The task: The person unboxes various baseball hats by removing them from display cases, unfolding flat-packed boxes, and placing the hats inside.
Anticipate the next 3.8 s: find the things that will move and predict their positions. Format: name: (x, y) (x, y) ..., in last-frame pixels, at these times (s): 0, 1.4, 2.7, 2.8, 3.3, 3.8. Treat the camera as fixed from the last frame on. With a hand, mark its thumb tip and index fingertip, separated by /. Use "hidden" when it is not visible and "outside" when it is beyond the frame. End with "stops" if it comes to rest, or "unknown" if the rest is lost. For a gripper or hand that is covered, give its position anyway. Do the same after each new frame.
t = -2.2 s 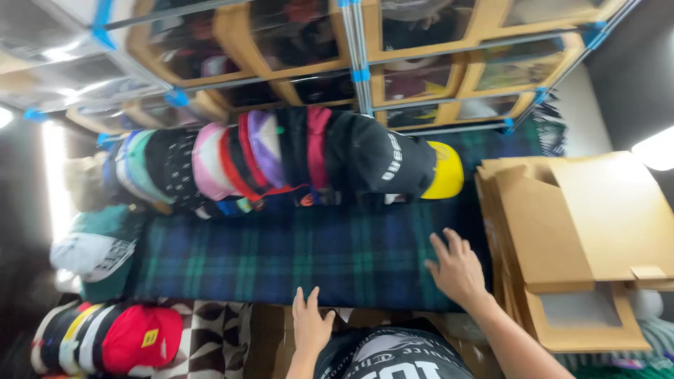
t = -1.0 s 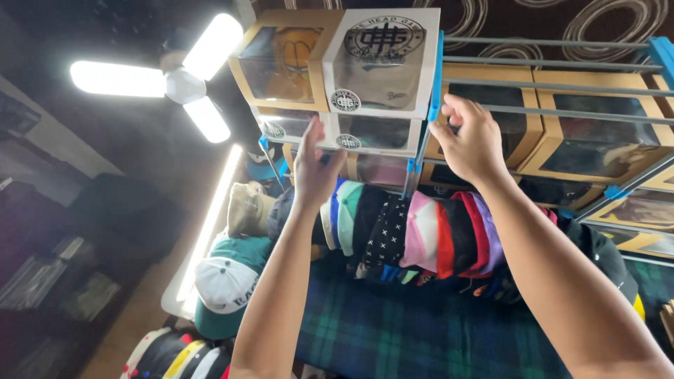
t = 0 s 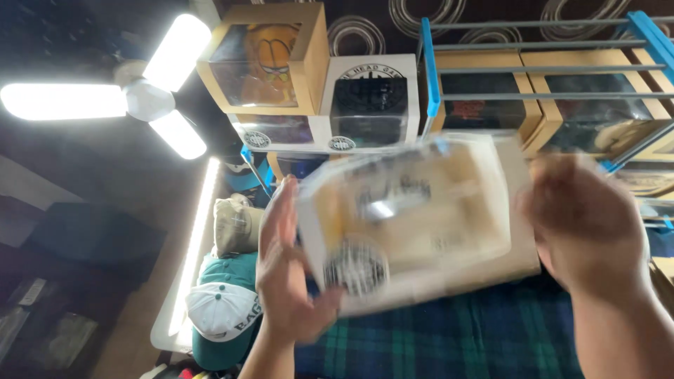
white window cap box with round logo: (416, 221) (561, 357) outside outside outside (448, 358)
cream baseball cap: (416, 216) (555, 363) outside outside outside (621, 358)
left hand: (337, 280)/(322, 272) outside/(535, 325) outside outside outside (395, 369)/(399, 349)
right hand: (532, 200)/(535, 175) outside/(571, 344) outside outside outside outside

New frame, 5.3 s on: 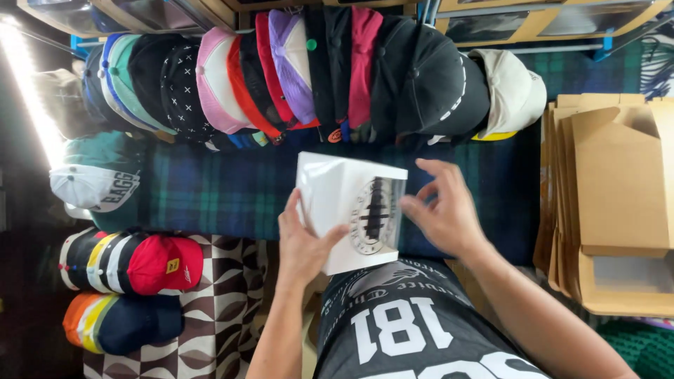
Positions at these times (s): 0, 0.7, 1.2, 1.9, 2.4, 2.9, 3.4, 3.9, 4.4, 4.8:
white window cap box with round logo: (350, 211) (391, 206) (382, 213) (413, 201) (429, 210) (413, 202) (425, 206) (403, 223) (343, 216) (324, 209)
left hand: (351, 229)/(295, 191) (388, 213)/(378, 183) (368, 217)/(359, 184) (396, 223)/(401, 193) (396, 220)/(400, 181) (369, 203)/(372, 202) (382, 242)/(371, 237) (362, 239)/(373, 240) (278, 190)/(265, 172) (258, 196)/(253, 141)
right hand: (403, 203)/(420, 161) (402, 221)/(406, 205) (369, 233)/(397, 213) (403, 233)/(441, 205) (437, 221)/(467, 198) (472, 220)/(469, 226) (468, 234)/(464, 234) (423, 234)/(462, 210) (453, 295)/(427, 230) (366, 258)/(379, 238)

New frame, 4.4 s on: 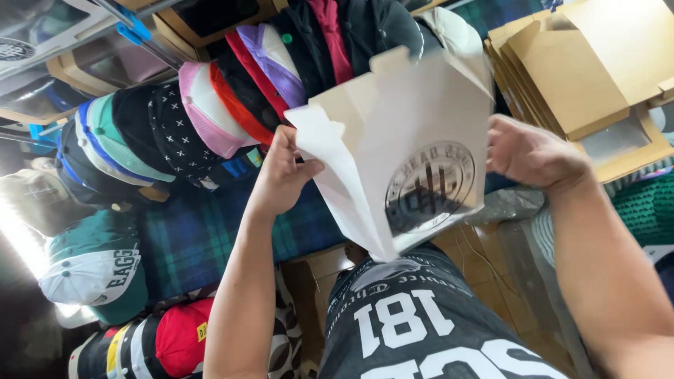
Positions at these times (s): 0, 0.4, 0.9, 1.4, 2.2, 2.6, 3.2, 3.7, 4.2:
white window cap box with round logo: (395, 153) (367, 165) (369, 156) (427, 138) (477, 104) (472, 94) (472, 89) (475, 86) (463, 80)
left hand: (321, 161)/(303, 150) (300, 180)/(277, 132) (287, 154)/(241, 133) (372, 167)/(334, 139) (423, 164)/(409, 149) (416, 150)/(401, 138) (414, 150)/(398, 138) (409, 159)/(393, 147) (418, 163)/(391, 159)
right hand: (528, 161)/(472, 133) (423, 192)/(427, 170) (443, 154)/(441, 149) (500, 188)/(488, 147) (545, 148)/(539, 131) (536, 147)/(534, 131) (549, 144)/(545, 106) (563, 131)/(566, 129) (545, 125)/(543, 124)

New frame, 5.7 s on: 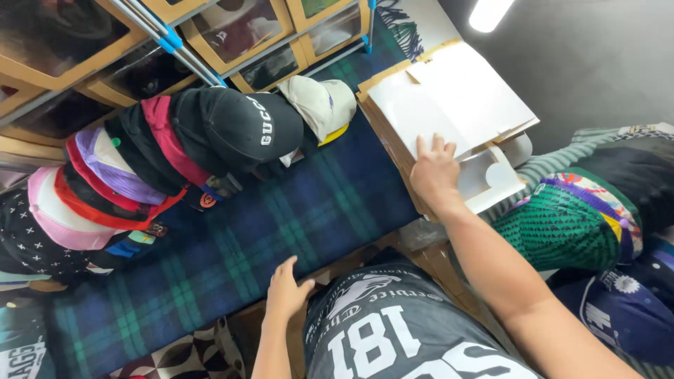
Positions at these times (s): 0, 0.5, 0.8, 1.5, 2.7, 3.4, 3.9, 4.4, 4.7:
brown kraft window cap box: hidden hidden outside outside outside (183, 283) (222, 266) (225, 260) (229, 263)
orange Garfield cap: hidden hidden hidden hidden outside (113, 316) (192, 282) (199, 281) (202, 283)
left hand: (311, 281)/(294, 257) (295, 295)/(272, 272) (293, 292)/(274, 271) (225, 298)/(220, 283) outside (133, 363)/(91, 347) (214, 315)/(166, 298) (226, 314)/(172, 288) (200, 306)/(158, 286)
right hand: (420, 164)/(420, 135) (355, 202)/(345, 175) (353, 246)/(348, 198) (301, 231)/(299, 205) outside (182, 274)/(182, 233) (239, 269)/(237, 228) (239, 273)/(232, 228) (248, 278)/(236, 224)

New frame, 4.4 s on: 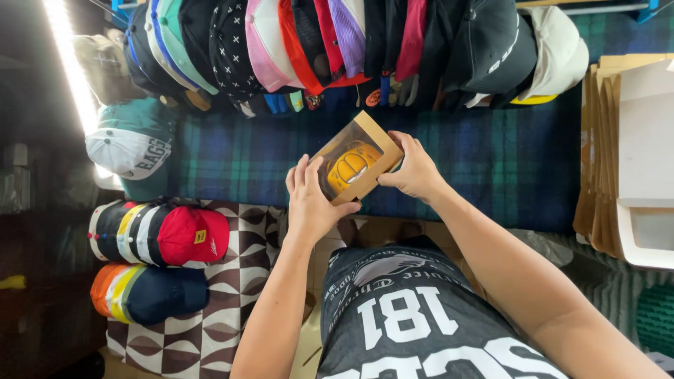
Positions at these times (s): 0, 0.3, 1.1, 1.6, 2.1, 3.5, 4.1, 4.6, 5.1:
brown kraft window cap box: (356, 160) (358, 165) (364, 168) (364, 192) (376, 204) (401, 197) (451, 149) (472, 145) (485, 153)
orange Garfield cap: (353, 166) (353, 169) (347, 167) (372, 182) (343, 190) (578, 3) outside stops
left hand: (358, 211)/(320, 159) (341, 190)/(315, 150) (342, 185)/(330, 129) (334, 221)/(360, 176) (311, 199)/(321, 184) (371, 210)/(335, 178) (446, 158)/(426, 130) (467, 139)/(447, 118) (462, 155)/(467, 112)
right hand: (381, 180)/(391, 134) (383, 189)/(393, 131) (378, 188)/(406, 132) (411, 193)/(412, 184) (384, 201)/(394, 200) (563, 64)/(577, 43) (458, 163)/(492, 127) (493, 144)/(521, 119) (552, 147)/(548, 147)

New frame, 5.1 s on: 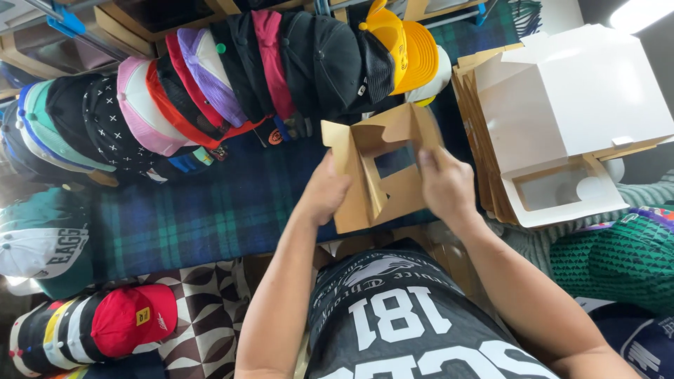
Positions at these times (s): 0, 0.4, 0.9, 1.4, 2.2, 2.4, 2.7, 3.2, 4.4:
brown kraft window cap box: (381, 168) (395, 163) (413, 174) (372, 161) (372, 133) (374, 139) (370, 140) (520, 106) (565, 122)
left hand: (348, 181)/(345, 141) (367, 218)/(364, 203) (361, 197)/(359, 207) (278, 155)/(275, 153) (315, 182)/(305, 175) (321, 188)/(305, 178) (320, 165)/(296, 170) (398, 151)/(375, 125) (328, 249)/(310, 226)
right hand: (421, 155)/(422, 154) (433, 167)/(451, 138) (438, 198)/(460, 158) (523, 189)/(487, 150) (431, 190)/(435, 172) (439, 190)/(440, 173) (435, 195)/(439, 188) (622, 176)/(630, 149) (487, 162)/(503, 146)

